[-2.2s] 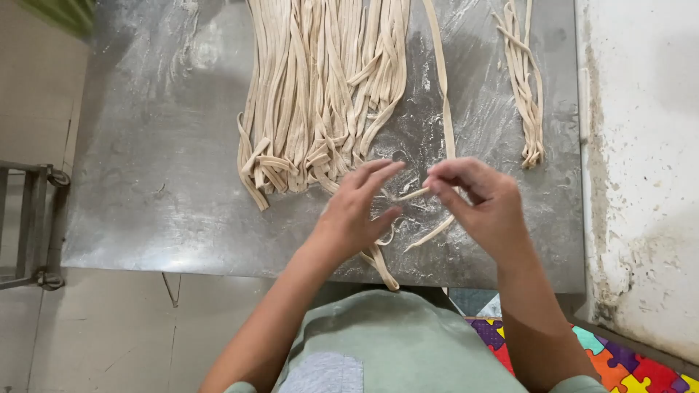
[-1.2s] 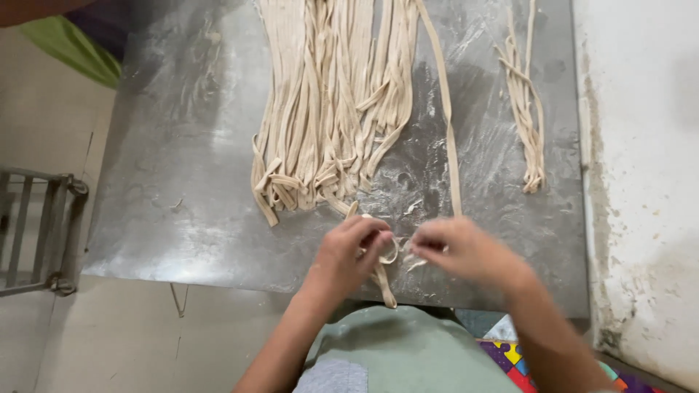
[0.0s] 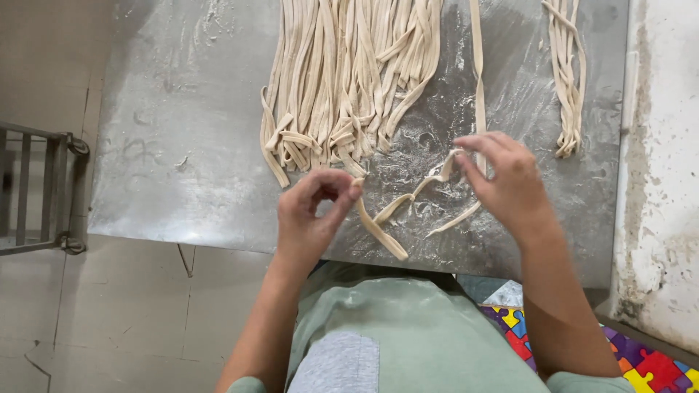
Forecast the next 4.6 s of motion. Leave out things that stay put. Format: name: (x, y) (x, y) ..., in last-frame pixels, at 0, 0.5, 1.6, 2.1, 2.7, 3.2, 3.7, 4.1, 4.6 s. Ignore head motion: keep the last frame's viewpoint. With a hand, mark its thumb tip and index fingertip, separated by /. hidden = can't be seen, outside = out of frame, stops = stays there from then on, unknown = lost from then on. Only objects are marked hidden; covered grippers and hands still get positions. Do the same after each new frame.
looped dough strip: (384, 231) (407, 205) (325, 168) (332, 168) (367, 197) (407, 181) (382, 220) (385, 201) (337, 190)
left hand: (364, 190)/(357, 185) (405, 205)/(401, 199) (205, 185)/(217, 172) (247, 206)/(242, 204) (372, 194)/(383, 196) (243, 206)/(243, 190) (323, 211)/(323, 193) (345, 217)/(340, 214) (296, 203)/(295, 184)
right hand: (458, 156)/(454, 146) (408, 212)/(408, 202) (436, 192)/(419, 177) (413, 206)/(401, 217) (387, 230)/(385, 237) (622, 173)/(616, 184) (448, 207)/(444, 193) (425, 205)/(431, 205) (482, 198)/(476, 191)

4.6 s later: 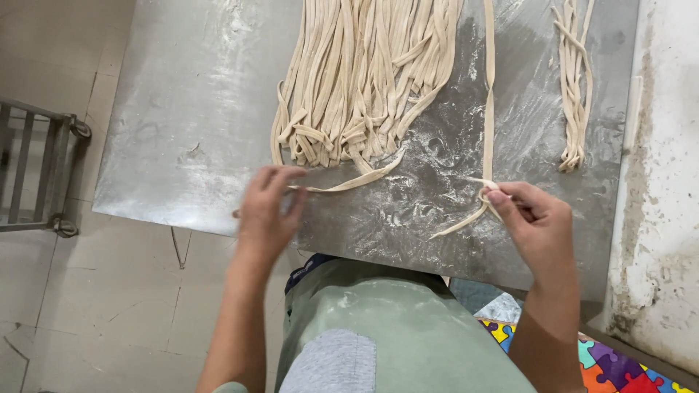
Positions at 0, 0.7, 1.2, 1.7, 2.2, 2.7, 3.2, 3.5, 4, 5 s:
looped dough strip: (347, 184) (355, 180) (357, 185) (390, 165) (427, 142) (364, 170) (342, 179) (353, 184) (381, 199) (349, 183)
thin dough strand: (489, 190) (442, 183) (548, 206) (576, 98) (568, 90) stops
left hand: (306, 194)/(306, 175) (341, 196)/(346, 185) (461, 201)/(455, 207) (576, 54)/(610, 8) (424, 122)/(435, 117) (302, 175)/(315, 163) (275, 158)/(286, 146) (361, 197)/(367, 182) (404, 212)/(406, 189) (308, 188)/(308, 179)
right hand: (490, 200)/(484, 194) (492, 192)/(482, 182) (678, 202)/(657, 228) (592, 174)/(603, 146) (508, 211)/(494, 216) (461, 36)/(476, 6) (374, 180)/(371, 173) (376, 188)/(379, 189) (403, 211)/(400, 211) (567, 201)/(568, 199)

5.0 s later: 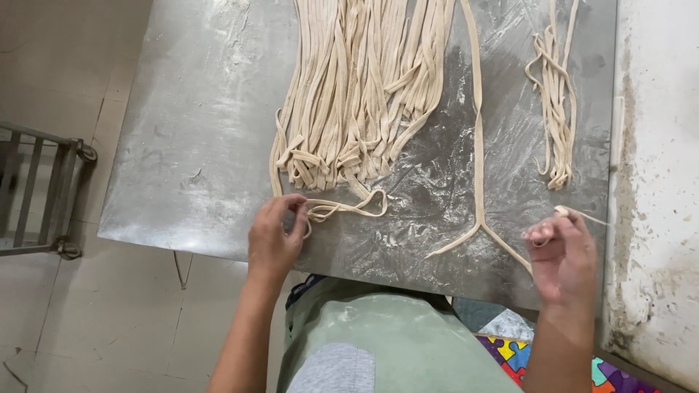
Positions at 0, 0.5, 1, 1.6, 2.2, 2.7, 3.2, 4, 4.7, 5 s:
looped dough strip: (344, 206) (348, 207) (338, 211) (365, 209) (595, 207) (632, 155) (536, 72) (533, 83) stops
long flat dough strip: hidden hidden hidden hidden hidden hidden hidden hidden (424, 100) (488, 116)
left hand: (305, 212)/(304, 203) (313, 215)/(316, 204) (324, 227)/(328, 217) (358, 230)/(362, 211) (459, 199)/(467, 198) outside outside (461, 216)/(460, 205) (401, 150)/(395, 139) (480, 250)/(472, 247)
right hand: (555, 220)/(555, 218) (501, 278)/(494, 277) unknown

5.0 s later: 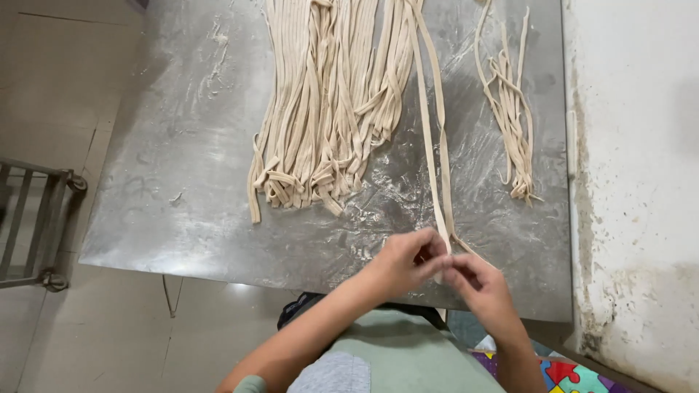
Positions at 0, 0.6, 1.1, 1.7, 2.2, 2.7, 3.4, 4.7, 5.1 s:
long flat dough strip: (427, 142) (428, 166) (441, 155) (446, 176) stops
long flat dough strip: hidden hidden hidden (393, 90) (444, 145) (438, 167) (422, 165) (451, 180) (444, 193)
left hand: (448, 263)/(440, 261) (448, 287)/(443, 279) (412, 266)/(413, 261) (383, 127)/(372, 127) (454, 250)/(454, 243) (437, 249)/(433, 239) (421, 139)/(432, 141) (463, 268)/(463, 254) (440, 282)/(445, 269)
right hand: (445, 272)/(438, 268) (455, 290)/(452, 284) (507, 259)/(505, 253) (474, 224)/(468, 223) (453, 257)/(440, 251) (451, 247)/(446, 246) (418, 268)/(422, 264) (457, 276)/(459, 262) (440, 290)/(443, 281)

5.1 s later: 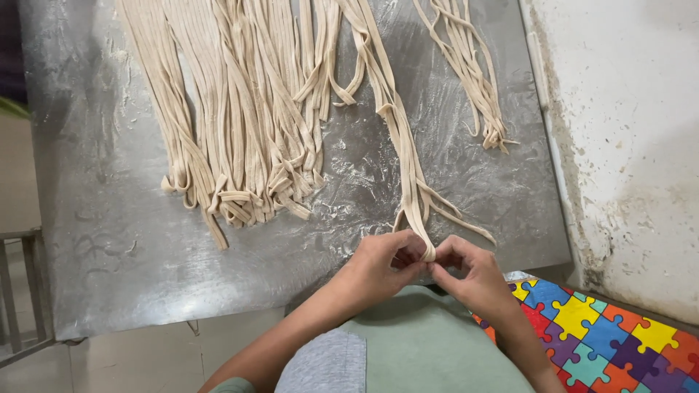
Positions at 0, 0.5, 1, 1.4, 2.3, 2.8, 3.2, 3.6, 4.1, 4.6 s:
long forked dough strip: (406, 129) (406, 129) (406, 129) (406, 129) (409, 135) (403, 132) (404, 134) (391, 129) stops
long flat dough strip: (405, 153) (405, 153) (405, 153) (405, 153) (415, 156) (409, 157) (408, 159) (397, 156) (388, 156) (388, 156)
long flat dough strip: (407, 169) (420, 164) (420, 165) (416, 141) (426, 167) (420, 176) (415, 171) (404, 172) stops
left hand: (423, 270)/(424, 254) (393, 234)/(391, 227) (394, 227)/(392, 224) (391, 213)/(387, 208) (422, 206)/(417, 207) (417, 237)/(411, 231) (428, 206)/(421, 210) (388, 223)/(381, 220) (384, 229)/(371, 211) (338, 165)/(344, 156)
right hand: (427, 271)/(429, 261) (495, 219)/(493, 213) (483, 216)/(482, 213) (480, 194)/(478, 187) (484, 209)/(487, 200) (467, 232)/(470, 220) (455, 207)/(452, 207) (452, 213)/(457, 209) (449, 145)/(447, 139) (368, 66)/(373, 63)

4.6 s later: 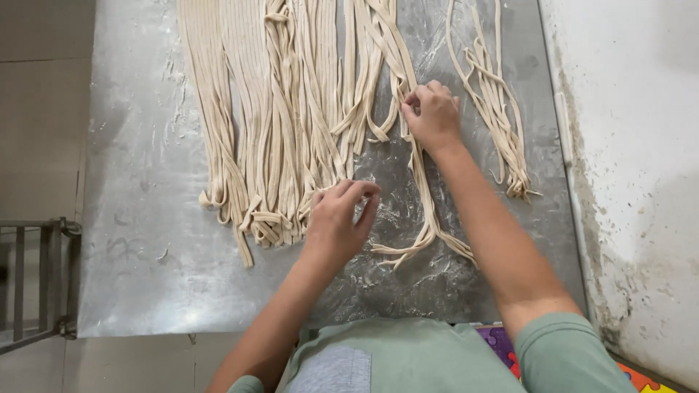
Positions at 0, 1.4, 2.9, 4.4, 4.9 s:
flat dough ribbon: (402, 71) (431, 161) (257, 204) (392, 222) (394, 205)
left hand: (373, 202)/(380, 195) (434, 269)/(443, 278) unknown
right hand: (404, 108)/(409, 107) (445, 166)/(424, 155) (432, 206)/(423, 211) (420, 230)/(410, 236) (408, 231)/(409, 237)

